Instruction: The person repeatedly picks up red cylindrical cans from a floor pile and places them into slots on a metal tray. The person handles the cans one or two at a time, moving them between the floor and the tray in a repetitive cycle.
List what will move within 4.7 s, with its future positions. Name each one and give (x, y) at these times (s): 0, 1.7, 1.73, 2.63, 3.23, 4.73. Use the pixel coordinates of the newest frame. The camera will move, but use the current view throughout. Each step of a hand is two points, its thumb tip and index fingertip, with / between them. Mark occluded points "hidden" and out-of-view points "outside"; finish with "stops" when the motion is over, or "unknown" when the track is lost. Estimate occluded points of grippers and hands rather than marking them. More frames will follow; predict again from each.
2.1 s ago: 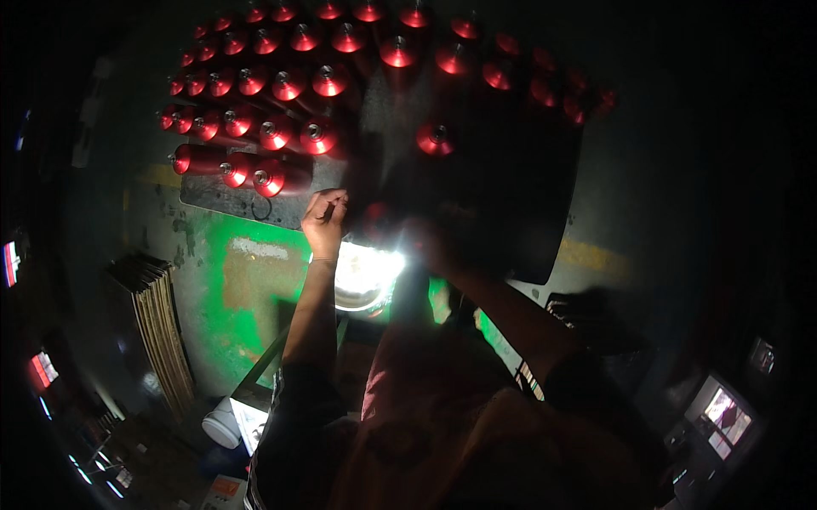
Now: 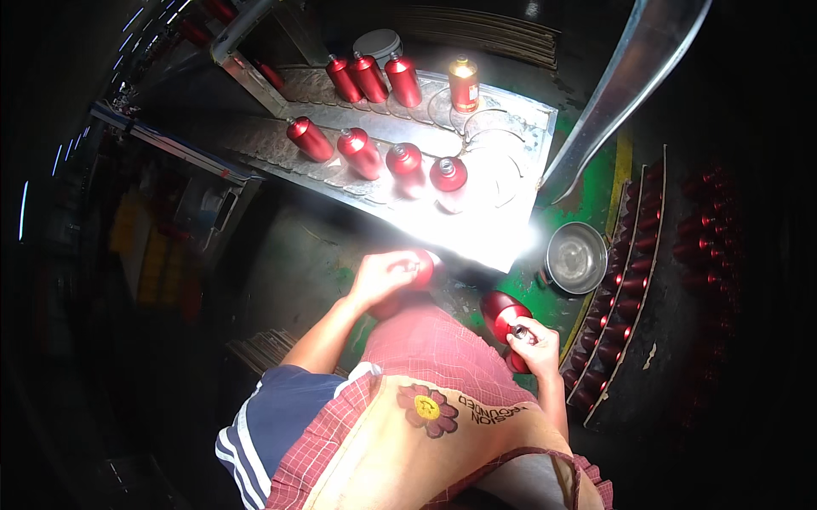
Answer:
red aluminium bottle: (386, 303) hidden hidden (537, 190) hidden hidden
red aluminium bottle: (419, 268) (423, 173) (426, 170) (573, 206) hidden hidden
red aluminium bottle: (504, 315) (505, 93) (505, 93) (505, 93) (505, 93) hidden
red aluminium bottle: (518, 361) (560, 107) (560, 107) (560, 107) (560, 107) hidden
left hand: (411, 274)/(413, 261) (425, 170)/(430, 162) (427, 169)/(433, 160) (524, 160)/(527, 153) (665, 310)/(659, 314) (655, 186)/(654, 179)
right hand: (509, 337)/(513, 321) (505, 48)/(509, 42) (502, 44)/(507, 37) (671, 323)/(678, 317) (677, 376)/(684, 371) (695, 325)/(700, 323)

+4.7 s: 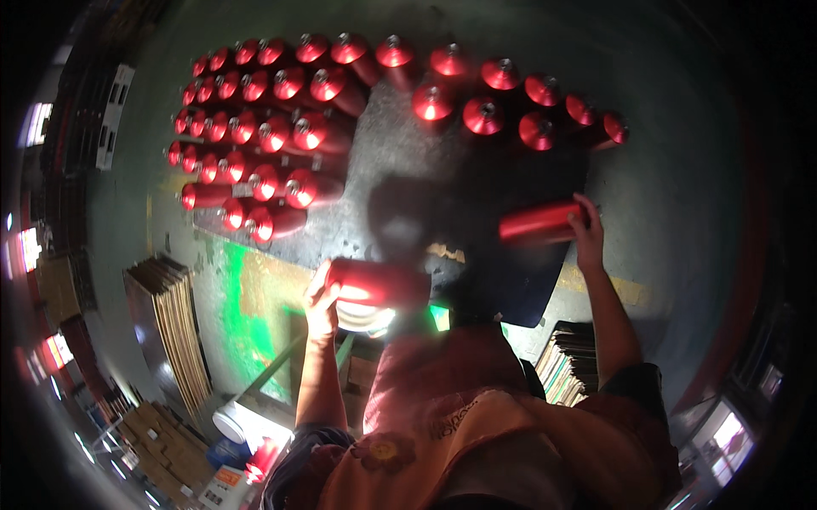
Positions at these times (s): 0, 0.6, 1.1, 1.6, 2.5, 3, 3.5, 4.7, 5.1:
red aluminium bottle: (377, 283) (302, 383) (292, 389) (309, 356) (357, 254) stops
red aluminium bottle: (543, 223) (352, 379) (338, 388) (377, 320) (447, 229) stops
red aluminium bottle: hidden hidden hidden (261, 233) (323, 192) (299, 228) (303, 373) (291, 263) (309, 259)
red aluminium bottle: hidden hidden hidden hidden hidden (577, 180) (360, 374) (411, 275) (423, 277)
red aluminium bottle: hidden hidden hidden hidden hidden hidden hidden (457, 132) (465, 116)
left hand: (333, 288)/(327, 263) (291, 364)/(304, 351) (282, 367)/(288, 360) (277, 344)/(280, 330) (340, 215)/(326, 188) (287, 248)/(269, 233) (281, 353)/(292, 346) (309, 268)/(296, 257) (275, 231)/(258, 212)
right hand: (567, 218)/(572, 197) (338, 352)/(329, 354) (315, 361)/(310, 361) (380, 301)/(370, 283) (549, 146)/(549, 125) (595, 184)/(598, 161) (342, 349)/(339, 355) (401, 299)/(387, 293) (457, 148)/(452, 120)

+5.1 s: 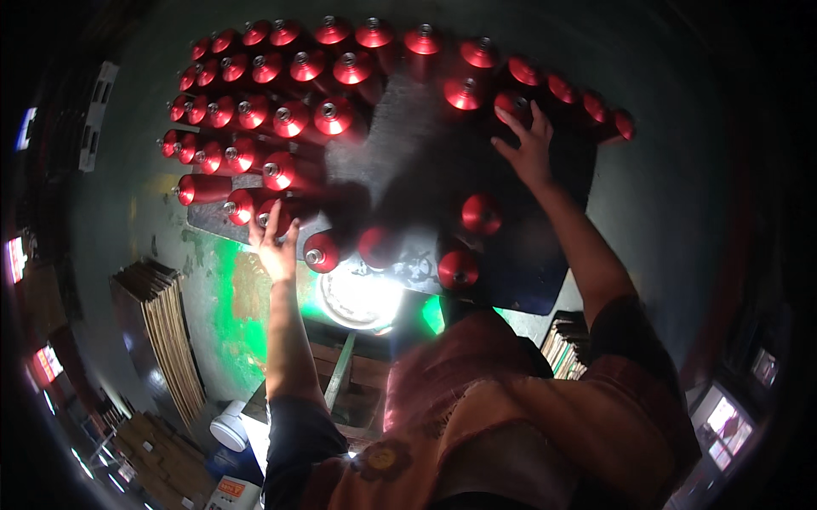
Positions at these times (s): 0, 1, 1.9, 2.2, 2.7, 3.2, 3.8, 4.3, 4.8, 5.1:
red aluminium bottle: (480, 213) (480, 213) (480, 213) (480, 213) (480, 213) (479, 232) (473, 436) outside outside (280, 502)
red aluminium bottle: (458, 269) (458, 269) (458, 269) (458, 269) (458, 269) (456, 279) (440, 462) outside outside (286, 487)
red aluminium bottle: (277, 214) (322, 370) (323, 372) (379, 311) (420, 298) hidden hidden outside outside (298, 498)
red aluminium bottle: (513, 110) (367, 385) (441, 362) (525, 299) (529, 285) (507, 273) (503, 435) (431, 508) outside (295, 489)
left hand: (298, 224)/(280, 203) (313, 349)/(314, 340) (291, 359)/(300, 343) (396, 320)/(394, 309) (437, 303)/(441, 293) (462, 301)/(464, 286) (444, 478)/(439, 471) outside outside (286, 493)/(282, 489)
right hand: (498, 140)/(497, 112) (365, 351)/(356, 350) (457, 337)/(445, 321) (527, 299)/(531, 283) (521, 281)/(520, 273) (480, 245)/(484, 225) (491, 429)/(484, 424) (415, 503)/(402, 502) outside (284, 490)/(277, 485)

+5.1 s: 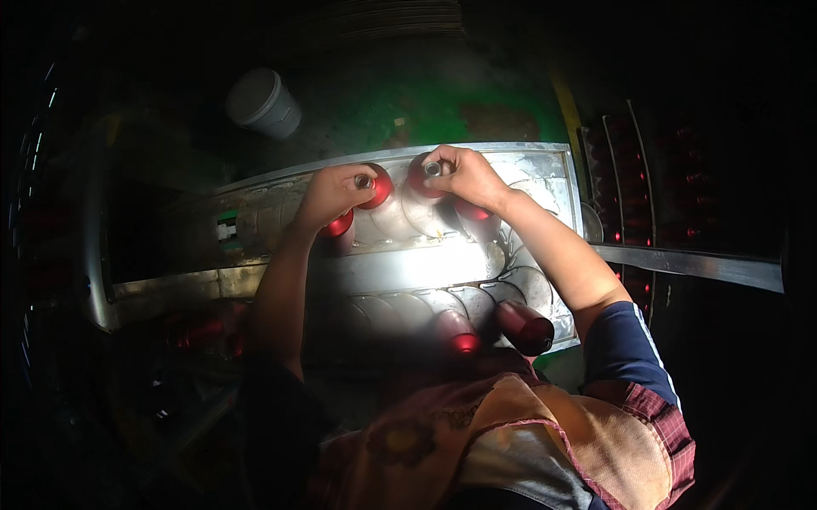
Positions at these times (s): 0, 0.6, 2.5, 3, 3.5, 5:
red aluminium bottle: (428, 176) (368, 210) hidden hidden hidden hidden
red aluminium bottle: (371, 186) (309, 222) hidden hidden hidden hidden
red aluminium bottle: (336, 224) (272, 249) hidden hidden hidden hidden
red aluminium bottle: (475, 212) (431, 209) hidden hidden hidden hidden
red aluminium bottle: hidden hidden (696, 225) (690, 243) hidden (658, 271)
red aluminium bottle: hidden hidden (697, 312) (695, 314) (690, 311) (665, 339)
red aluminium bottle: hidden hidden (705, 258) (705, 258) (708, 261) (678, 301)
red aluminium bottle: hidden hidden (701, 294) (701, 294) (703, 297) (680, 323)
left hand: (367, 190)/(370, 178) (253, 225)/(259, 210) (708, 244)/(710, 244) (711, 255)/(713, 248) (708, 263)/(710, 258) (671, 293)/(679, 284)
right hand: (431, 185)/(430, 166) (538, 192)/(544, 161) (703, 314)/(707, 314) (708, 307)/(711, 306) (705, 296)/(707, 298) (668, 336)/(677, 330)

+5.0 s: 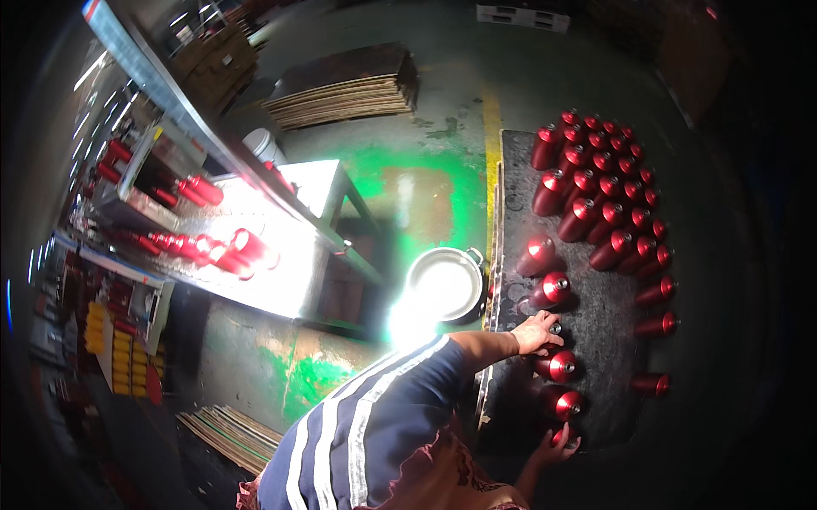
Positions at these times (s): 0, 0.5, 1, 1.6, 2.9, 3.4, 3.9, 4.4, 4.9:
red aluminium bottle: (546, 331) (432, 376) (398, 278) (405, 232) (200, 337) (146, 280) (128, 238) (156, 225) hidden
red aluminium bottle: (559, 441) (535, 440) (499, 327) (499, 254) (255, 342) (190, 236) (173, 247) (195, 260) (200, 241)
left hand: (542, 355)/(561, 343) (434, 360)/(443, 329) (385, 232)/(407, 239) (413, 219)/(428, 227) (204, 301)/(217, 307) (136, 262)/(146, 257) (127, 231)/(123, 228) (157, 225)/(154, 219) (167, 251)/(171, 246)
right hand: (552, 432)/(570, 426) (562, 455)/(577, 442) (527, 314)/(512, 297) (489, 248)/(464, 237) (263, 313)/(253, 309) (191, 247)/(188, 233) (175, 259)/(171, 239) (195, 256)/(198, 248) (198, 258)/(200, 238)

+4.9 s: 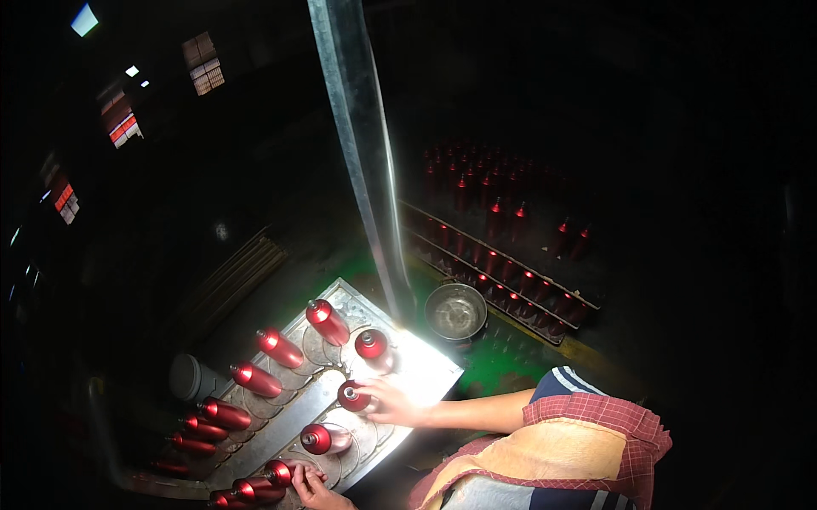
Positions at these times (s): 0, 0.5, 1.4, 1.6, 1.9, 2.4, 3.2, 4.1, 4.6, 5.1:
red aluminium bottle: (520, 222) (520, 222) (520, 222) (514, 216) (540, 222) (554, 390) outside outside outside outside
red aluminium bottle: (493, 219) (493, 219) (488, 196) hidden hidden hidden outside outside outside outside
red aluminium bottle: (560, 238) (560, 238) (560, 238) (560, 231) (574, 233) (574, 295) (442, 495) (328, 504) (309, 494) (328, 481)
red aluminium bottle: (581, 244) (581, 244) (579, 224) (577, 231) (593, 246) (603, 286) (477, 476) (374, 498) (318, 500) (339, 501)
left hand: (309, 473)/(304, 467) (499, 304)/(498, 299) (507, 173)/(504, 171) (530, 185)/(527, 182) (561, 206)/(555, 201) (608, 360)/(597, 363) outside outside outside outside
right hand: (371, 415)/(357, 392) (551, 285)/(547, 273) (573, 200)/(573, 196) (566, 202)/(563, 200) (582, 220)/(580, 216) (600, 283)/(595, 282) (461, 509)/outside outside outside/(265, 508) (296, 508)/(288, 500)

